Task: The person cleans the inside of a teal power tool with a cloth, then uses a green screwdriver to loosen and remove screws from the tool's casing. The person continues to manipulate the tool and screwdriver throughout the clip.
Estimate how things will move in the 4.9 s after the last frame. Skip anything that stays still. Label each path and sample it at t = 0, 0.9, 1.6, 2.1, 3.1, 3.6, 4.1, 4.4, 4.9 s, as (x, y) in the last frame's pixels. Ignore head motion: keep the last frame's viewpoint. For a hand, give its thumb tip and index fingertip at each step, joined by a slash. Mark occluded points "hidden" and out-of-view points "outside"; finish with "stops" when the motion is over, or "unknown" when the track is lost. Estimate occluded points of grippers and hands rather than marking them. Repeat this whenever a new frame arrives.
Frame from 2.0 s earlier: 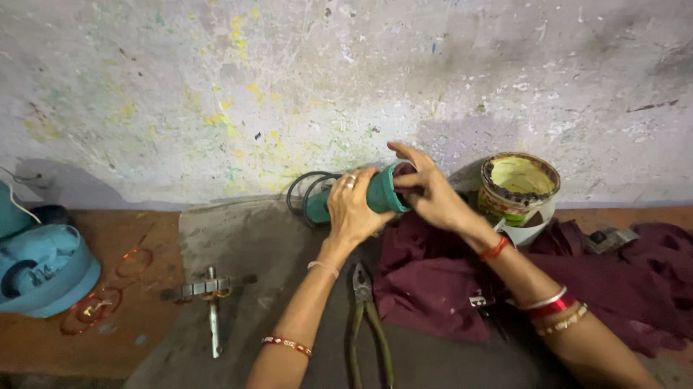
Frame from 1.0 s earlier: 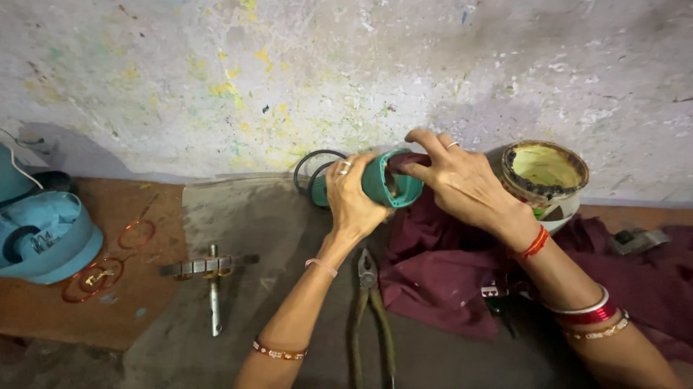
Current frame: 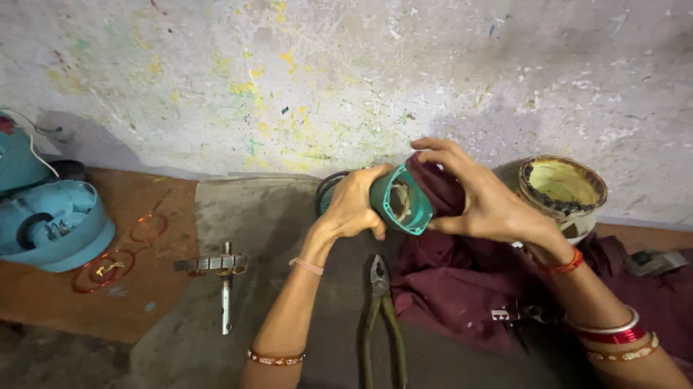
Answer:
teal power tool housing with cord: (384, 198) (381, 181) (382, 196) (376, 199) (373, 193) (368, 200) stops
maroon cloth: (485, 281) (488, 277) (487, 292) (485, 293) (482, 286) (478, 292) stops
left hand: (381, 236)/(394, 178) (412, 191)/(386, 146) (408, 218)/(406, 167) (410, 216)/(404, 169) (406, 207)/(388, 163) (408, 212)/(394, 175) (408, 212)/(394, 178) (403, 215)/(398, 179) (404, 209)/(396, 177)
right hand: (436, 228)/(416, 159) (465, 191)/(439, 150) (454, 231)/(422, 193) (453, 228)/(412, 182) (431, 209)/(425, 190) (435, 216)/(424, 210) (426, 223)/(410, 217) (427, 213)/(416, 206) (422, 219)/(410, 207)

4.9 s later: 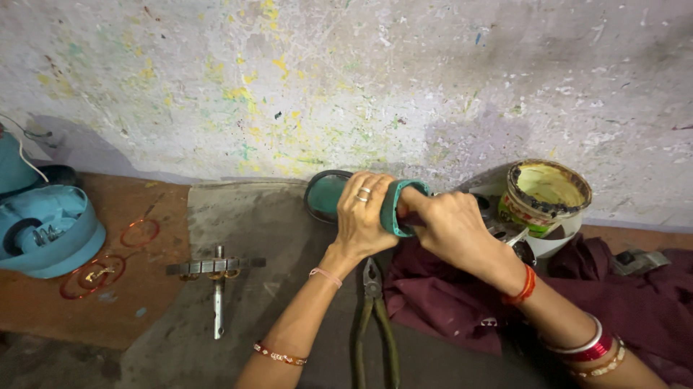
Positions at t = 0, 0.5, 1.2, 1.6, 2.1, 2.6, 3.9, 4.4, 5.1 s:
maroon cloth: (474, 295) (475, 293) (474, 279) (476, 283) (473, 293) (471, 290) (472, 286) stops
right hand: (418, 220)/(406, 208) (408, 222)/(414, 211) (426, 204)/(439, 197) (438, 221)/(426, 209) (422, 229)/(407, 218) (428, 206)/(421, 205) (423, 198)/(411, 185) (426, 221)/(419, 214) (422, 229)/(402, 215)

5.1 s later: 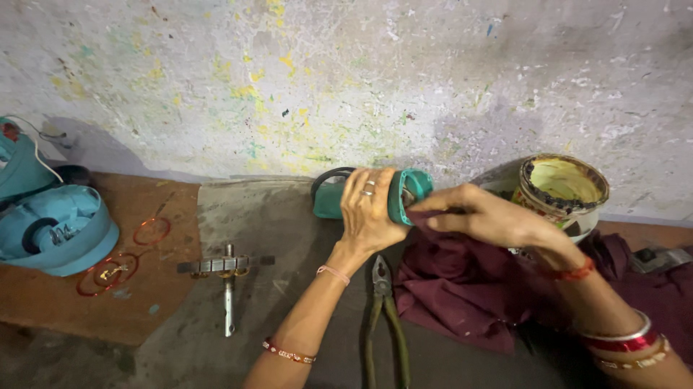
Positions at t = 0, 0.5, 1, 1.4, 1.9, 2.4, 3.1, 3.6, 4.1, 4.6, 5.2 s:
teal power tool housing with cord: (374, 199) (368, 204) (372, 198) (383, 207) (387, 206) (386, 199) (313, 166) (378, 203) (370, 199) (366, 195) (391, 223)
maroon cloth: (485, 283) (482, 290) (486, 289) (487, 278) (483, 295) (484, 288) (497, 269) (518, 264) (510, 270) (512, 288) (512, 288)
left hand: (408, 202)/(394, 166) (414, 208)/(409, 175) (409, 207)/(407, 169) (426, 218)/(408, 177) (423, 208)/(403, 178) (413, 202)/(382, 168) (257, 139)/(270, 125) (301, 173)/(344, 160) (302, 175)/(337, 153) (304, 166)/(345, 150) (355, 184)/(367, 201)
right hand: (428, 227)/(408, 212) (416, 194)/(418, 184) (418, 222)/(414, 213) (464, 156)/(465, 147) (420, 208)/(417, 197) (449, 195)/(434, 190) (494, 135)/(504, 124) (562, 102)/(565, 88) (510, 173)/(516, 130) (399, 246)/(395, 180) (424, 228)/(417, 181)

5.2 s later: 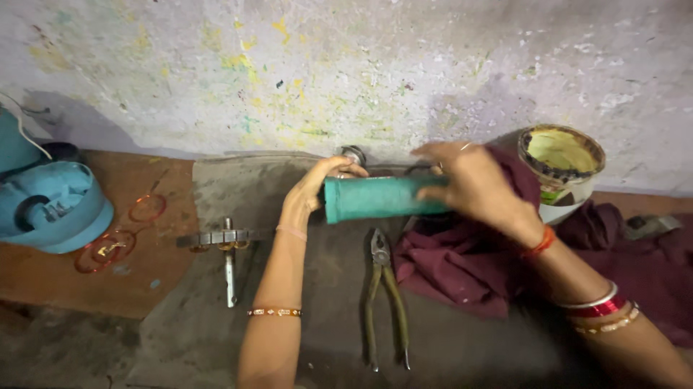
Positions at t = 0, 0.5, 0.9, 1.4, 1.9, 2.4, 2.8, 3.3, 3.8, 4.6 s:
teal power tool housing with cord: (388, 198) (393, 208) (396, 207) (405, 149) (416, 149) (409, 149) (426, 176) (442, 194) (439, 199) (431, 164)
maroon cloth: (507, 257) (523, 257) (533, 263) (594, 280) (662, 264) (642, 274) (659, 274) (649, 265) (679, 286) (679, 286)
silver metal gear head: hidden hidden hidden (519, 222) (519, 222) (519, 222) (519, 222) (519, 222) (519, 222) (507, 213)
green screwdriver: hidden hidden hidden hidden (475, 265) (475, 265) (461, 254) (489, 286) stops
left hand: (351, 159)/(364, 177) (354, 169)/(357, 187) (372, 215)/(379, 184) (374, 160)/(383, 156) (387, 159)/(391, 156) (382, 159)/(383, 155) (406, 185)/(400, 169) (425, 205)/(411, 183) (422, 196)/(415, 187) (401, 164)/(405, 167)
right hand: (420, 201)/(415, 153) (491, 202)/(493, 174) (540, 195)/(539, 188) (479, 303)/(461, 259) outside/(685, 236) (659, 258)/(662, 230) (481, 269)/(466, 248) (634, 254)/(636, 233) (561, 253)/(551, 236) (495, 226)/(543, 168)

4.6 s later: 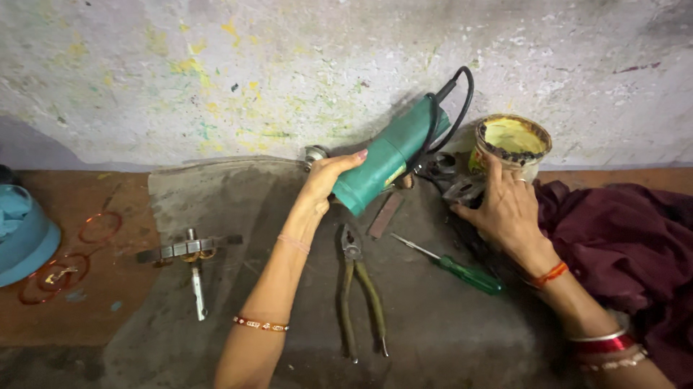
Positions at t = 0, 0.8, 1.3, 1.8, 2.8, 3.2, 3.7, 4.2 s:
teal power tool housing with cord: (390, 155) (394, 165) (368, 126) (368, 114) (423, 194) (422, 195) (411, 149) (411, 168)
silver metal gear head: (465, 194) (593, 171) (392, 206) (359, 205) (297, 204) stops
green screwdriver: (455, 267) (455, 267) (455, 267) (455, 267) (447, 255) (459, 256) stops
left hand: (361, 158)/(366, 160) (365, 165)/(369, 163) (329, 137)/(341, 130) (326, 132)/(340, 130) (398, 194)/(394, 192) (399, 196)/(392, 193) (364, 157)/(375, 157) (379, 169)/(383, 166)
right hand: (456, 207)/(492, 149) (597, 156)/(637, 149) (394, 227)/(403, 180) (298, 212)/(310, 171) (445, 270)/(447, 252) (503, 240)/(499, 230) (467, 242)/(462, 228) (408, 237)/(410, 228)

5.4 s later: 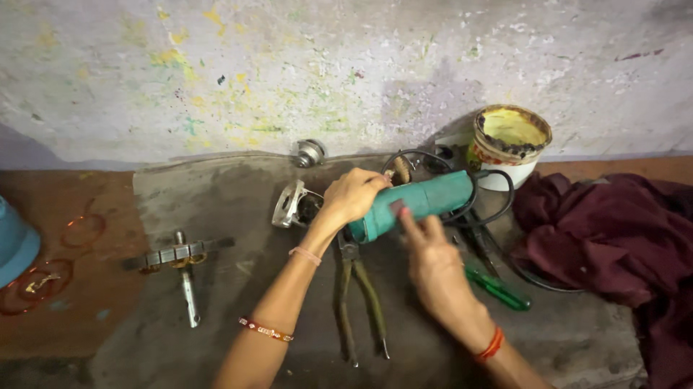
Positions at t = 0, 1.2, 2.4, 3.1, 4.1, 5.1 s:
teal power tool housing with cord: (412, 204) (422, 216) (408, 206) (415, 203) (417, 201) (414, 206)
maroon cloth: (609, 238) (609, 238) (553, 232) (558, 228) (562, 223) (574, 232)
flat reddish-brown abrasive strip: (400, 211) (481, 217) hidden hidden hidden hidden
left hand: (385, 181)/(389, 186) (385, 247)/(389, 198) (383, 241)/(389, 216) (385, 241)/(392, 207) (383, 240)/(382, 220) (387, 240)/(387, 195)
right hand: (436, 243)/(417, 206) (493, 231)/(488, 207) (380, 199)/(377, 185) (392, 197)/(389, 189) (378, 195)/(383, 192) (431, 179)/(440, 177)

